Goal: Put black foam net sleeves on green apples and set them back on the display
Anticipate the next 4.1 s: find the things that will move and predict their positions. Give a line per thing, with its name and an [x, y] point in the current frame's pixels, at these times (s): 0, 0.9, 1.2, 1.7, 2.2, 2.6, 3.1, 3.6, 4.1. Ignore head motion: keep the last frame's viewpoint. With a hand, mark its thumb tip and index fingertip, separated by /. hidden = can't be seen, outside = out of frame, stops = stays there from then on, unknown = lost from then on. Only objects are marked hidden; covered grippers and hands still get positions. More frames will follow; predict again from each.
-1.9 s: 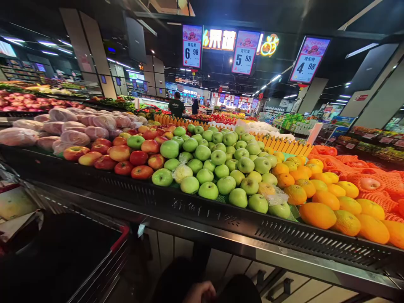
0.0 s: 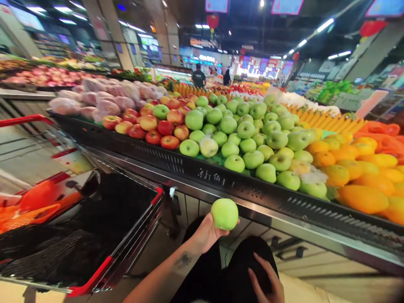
green apple: [225, 214] [237, 254] [231, 246] [222, 251] [221, 262] [232, 259] [246, 260] [241, 261] [229, 262]
black foam net sleeve: hidden [248, 300] [237, 282] [220, 257] [220, 260] [232, 261] [246, 261] [241, 261] [231, 261]
left hand: [211, 212]/[227, 207] [237, 244]/[246, 254] [228, 234]/[243, 248] [220, 234]/[229, 247] [218, 236]/[228, 251] [227, 238]/[235, 251] [245, 251]/[236, 236] [236, 249]/[235, 235] [220, 249]/[214, 244]
right hand: [249, 274]/[247, 259] [250, 275]/[254, 265] [242, 270]/[245, 266] [222, 241]/[227, 242] [230, 243]/[225, 240] [226, 267]/[233, 243] [243, 271]/[250, 246] [239, 272]/[246, 247] [237, 272]/[235, 247]

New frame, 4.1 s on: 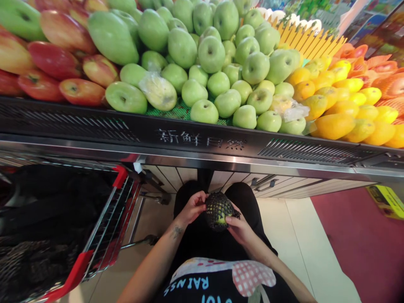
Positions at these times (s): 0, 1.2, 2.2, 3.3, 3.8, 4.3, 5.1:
green apple: [218, 210] [206, 192] [181, 100] [175, 102] stops
black foam net sleeve: [219, 210] [206, 192] [181, 100] [172, 102] stops
black foam net sleeve: hidden hidden hidden hidden [40, 205] [218, 223] [225, 214]
left hand: [207, 206]/[201, 202] [211, 202]/[203, 176] [187, 118]/[174, 88] [109, 183]/[112, 188] [53, 210]/[48, 211] [216, 214]/[219, 221] [217, 203]/[219, 200]
right hand: [226, 219]/[221, 199] [223, 214]/[227, 185] [223, 212]/[215, 195] [210, 230]/[198, 215] [213, 226]/[202, 214] [224, 215]/[213, 203] [233, 205]/[229, 203]

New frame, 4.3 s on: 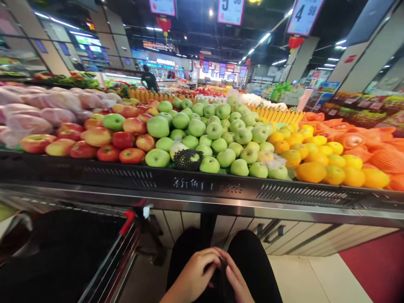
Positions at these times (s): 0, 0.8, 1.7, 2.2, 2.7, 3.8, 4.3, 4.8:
green apple: [278, 173] [278, 173] [278, 171] [288, 240] [214, 263] hidden [217, 258] [221, 283]
black foam net sleeve: [221, 278] [228, 265] [286, 191] [313, 301] hidden [235, 284] [229, 282] [223, 283]
left hand: [219, 264]/[222, 275] [219, 250]/[221, 248] [201, 252]/[217, 267] [216, 264]/[230, 267] [208, 254]/[219, 252] [221, 281]/[234, 264] [208, 268]/[225, 253] [211, 280]/[222, 273]
right hand: [226, 266]/[215, 251] [235, 252]/[232, 251] [268, 176]/[276, 167] [279, 253]/[283, 218] outside/[235, 249] [225, 282]/[221, 273] [233, 275]/[232, 254] [220, 248]/[223, 249]

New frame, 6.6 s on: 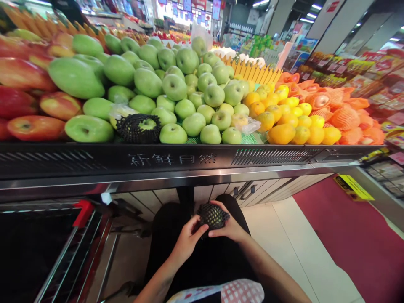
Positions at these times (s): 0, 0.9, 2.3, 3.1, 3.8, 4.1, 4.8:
green apple: [214, 216] [255, 128] [253, 132] stops
black foam net sleeve: [213, 216] [255, 128] [258, 131] stops
black foam net sleeve: hidden hidden [45, 232] outside [220, 234] [213, 234] [243, 157]
left hand: [209, 224]/[207, 221] [195, 227]/[198, 228] [67, 229]/[61, 231] outside [208, 236]/[211, 228] [210, 226]/[209, 218] [192, 223]/[196, 215]
right hand: [211, 238]/[211, 204] [248, 139]/[251, 119] [222, 239]/[215, 231] unknown

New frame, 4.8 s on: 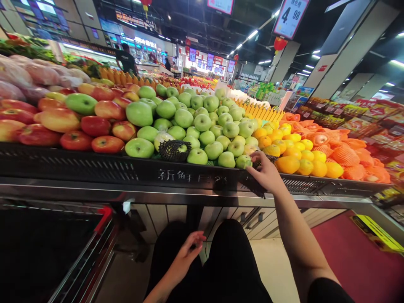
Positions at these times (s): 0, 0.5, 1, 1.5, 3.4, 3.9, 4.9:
green apple: [244, 162] [242, 161] [245, 160] [265, 173] hidden [203, 239] [201, 238]
black foam net sleeve: [254, 182] [248, 179] [250, 179] [253, 190] [193, 264] [215, 258] [208, 274]
left hand: [203, 243]/[205, 236] [199, 245]/[202, 237] [192, 252]/[198, 245] [191, 250]/[198, 245] unknown
right hand: [245, 168]/[249, 160] [237, 166]/[247, 159] [239, 164]/[250, 154] [258, 178]/[267, 167] [205, 263]/[196, 245] [214, 233]/[215, 230] [206, 258]/[204, 254]

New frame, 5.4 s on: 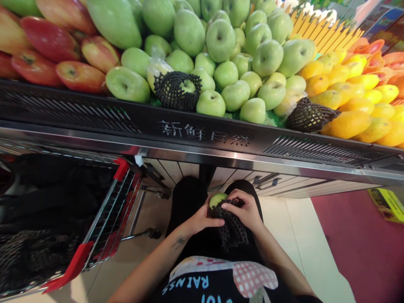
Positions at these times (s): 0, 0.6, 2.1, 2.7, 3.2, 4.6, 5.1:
green apple: [218, 204] [221, 221] [224, 207] [308, 88] [289, 100] [282, 104] [286, 110]
black foam net sleeve: [230, 225] [224, 224] [220, 206] [305, 88] [286, 100] [280, 104] [281, 110]
black foam net sleeve: hidden hidden hidden hidden hidden [90, 176] [50, 178]
left hand: [223, 224]/[224, 195] [208, 227]/[226, 215] [218, 222]/[214, 194] [199, 203]/[201, 200] [206, 190]/[209, 190] [107, 174]/[105, 176] [62, 185]/[43, 191]
right hand: [222, 205]/[228, 204] [215, 198]/[220, 198] [217, 222]/[223, 193] [281, 110]/[307, 77] [269, 101]/[280, 101] [280, 105]/[286, 97] unknown

